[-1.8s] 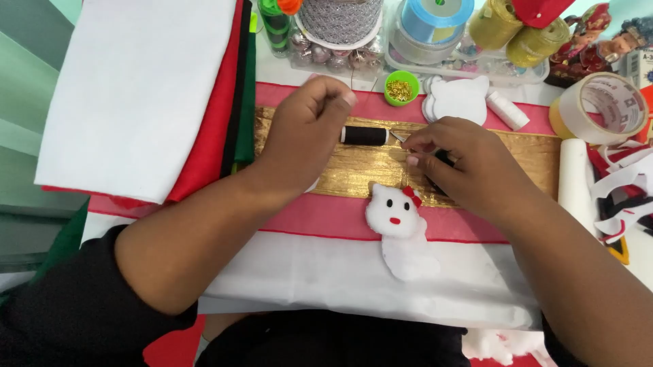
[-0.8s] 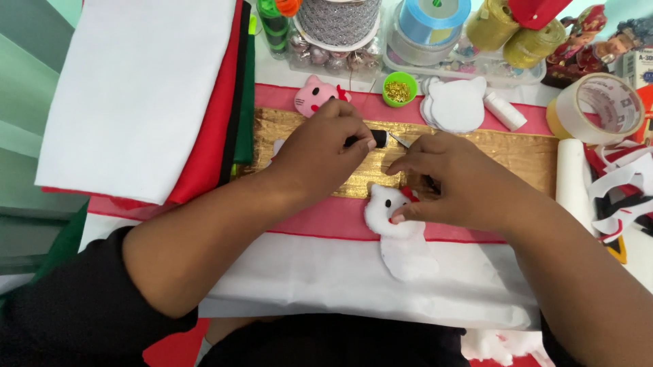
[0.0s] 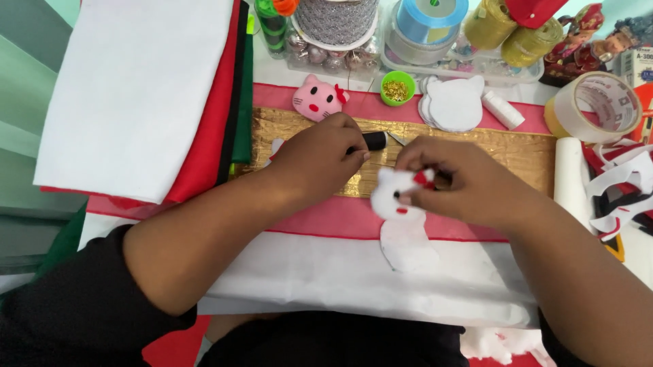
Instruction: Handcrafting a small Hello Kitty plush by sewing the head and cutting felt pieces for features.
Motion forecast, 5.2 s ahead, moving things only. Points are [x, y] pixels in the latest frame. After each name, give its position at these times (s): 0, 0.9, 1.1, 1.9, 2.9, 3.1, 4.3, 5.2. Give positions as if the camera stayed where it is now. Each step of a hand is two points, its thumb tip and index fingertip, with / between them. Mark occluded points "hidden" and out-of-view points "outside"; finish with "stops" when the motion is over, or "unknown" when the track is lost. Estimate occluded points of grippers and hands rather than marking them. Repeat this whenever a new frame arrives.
white felt kitty head with red bow: [399, 196] [412, 148] [405, 151] [407, 148] [423, 122] stops
spool of black thread: [371, 142] [371, 142] [371, 142] hidden [365, 121] [354, 104] [387, 164] [387, 164]
left hand: [363, 152]/[361, 164] [379, 154]/[374, 166] [387, 154]/[385, 163] [391, 151]/[389, 159] [363, 135]/[364, 138] [352, 119]/[356, 123] [383, 143]/[388, 151] [384, 148]/[386, 157]
right hand: [403, 198]/[400, 176] [420, 135]/[413, 126] [419, 135]/[402, 128] [414, 164]/[415, 99] [391, 162]/[393, 160] [413, 150]/[417, 157] [412, 156]/[409, 157] [412, 161]/[411, 159]

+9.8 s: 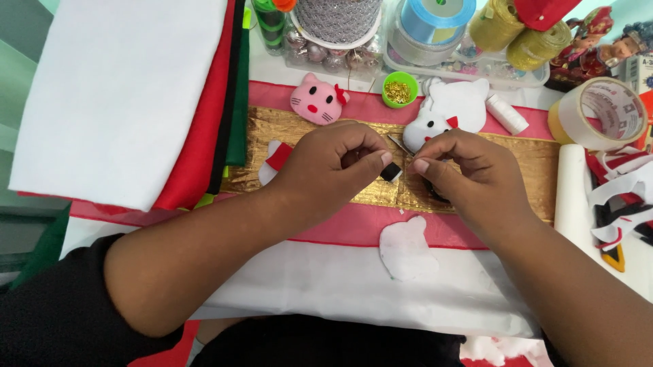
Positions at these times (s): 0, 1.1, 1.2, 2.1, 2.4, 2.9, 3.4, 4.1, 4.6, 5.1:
sewing needle: [408, 158] [407, 157] [408, 157] [407, 158] [407, 157] [408, 158] [406, 158] [410, 154] [410, 155] [446, 129]
left hand: [381, 155]/[385, 161] [383, 156]/[386, 163] [383, 157]/[386, 164] [383, 155]/[385, 164] [381, 153]/[383, 161] [380, 155]/[381, 163] [375, 153]/[381, 160] [382, 147]/[394, 151] [381, 150]/[391, 153] [366, 212]/[358, 222]
right hand: [419, 162]/[420, 160] [418, 165]/[417, 163] [418, 167]/[419, 165] [418, 162]/[418, 161] [417, 169]/[418, 167] [415, 170]/[416, 166] [418, 169]/[418, 164] [423, 161]/[424, 159] [421, 160]/[422, 159] [459, 131]/[462, 134]

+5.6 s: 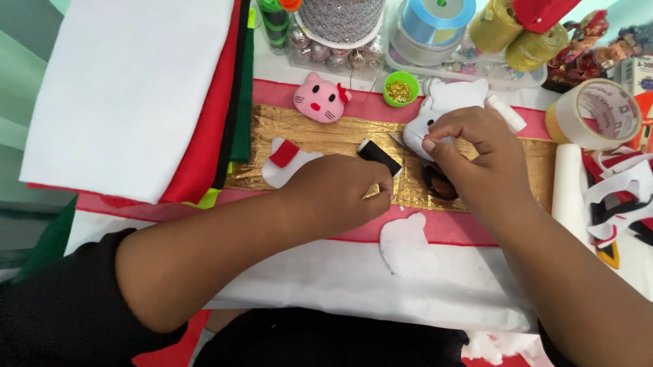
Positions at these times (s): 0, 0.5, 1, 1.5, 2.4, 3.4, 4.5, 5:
sewing needle: [419, 138] [412, 151] [403, 164] stops
left hand: [380, 193]/[381, 201] [391, 158]/[389, 174] [390, 160]/[390, 174] [390, 159]/[395, 170] [389, 159]/[392, 167] stops
right hand: [431, 143]/[432, 144] [425, 153]/[424, 157] [415, 167]/[412, 174] [416, 167]/[411, 177] [414, 169]/[411, 173] stops

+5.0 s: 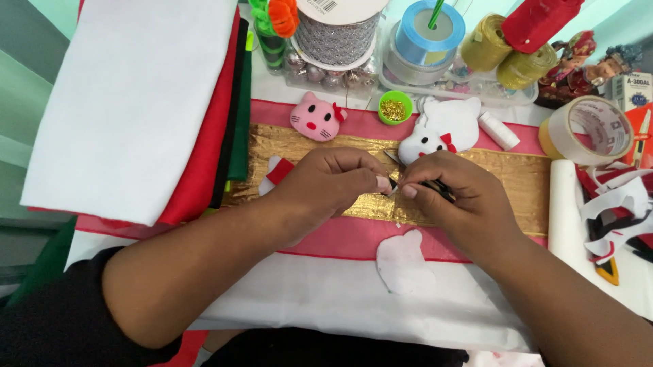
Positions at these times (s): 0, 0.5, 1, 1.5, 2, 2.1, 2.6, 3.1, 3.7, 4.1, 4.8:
sewing needle: [397, 187] [397, 186] [397, 187] [397, 187] [398, 187] [398, 186] [401, 180] [400, 178] [396, 191] [395, 191] [433, 150]
left hand: [384, 183]/[385, 188] [384, 180]/[385, 187] [385, 182]/[386, 187] [385, 182]/[385, 188] [383, 180]/[380, 186] [384, 178]/[379, 184] [384, 170]/[391, 172] [384, 166]/[388, 168] [383, 183]/[380, 191] [378, 166]/[387, 171] [368, 157]/[371, 165]
right hand: [409, 189]/[407, 192] [407, 190]/[403, 191] [406, 191]/[402, 192] [406, 190]/[404, 195] [408, 190]/[404, 193] [408, 189]/[404, 192] [413, 186]/[410, 189] [412, 185]/[412, 186] [399, 198]/[404, 198] [399, 194]/[401, 192] [452, 148]/[448, 152]

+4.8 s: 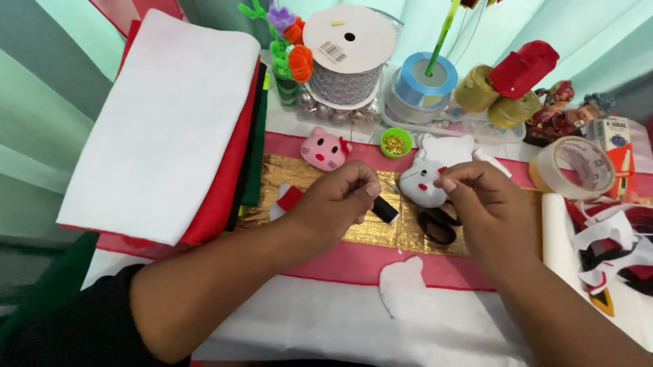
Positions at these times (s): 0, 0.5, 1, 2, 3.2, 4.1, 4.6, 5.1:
spool of black thread: [384, 209] [384, 209] [390, 193] [387, 240] [420, 245] [411, 243] stops
sewing needle: [431, 182] [458, 166] [484, 157] [556, 139] [590, 129] [539, 153] hidden hidden
left hand: [372, 188]/[374, 194] [373, 188]/[373, 195] [377, 191]/[375, 201] [378, 196]/[375, 206] [365, 176]/[364, 190] [361, 170]/[360, 179] [365, 206]/[362, 219] [351, 188]/[353, 192]
right hand: [447, 181]/[444, 185] [481, 163]/[474, 161] [503, 155]/[504, 156] [573, 127]/[576, 133] [628, 114]/[611, 115] [561, 125]/[544, 128] unknown

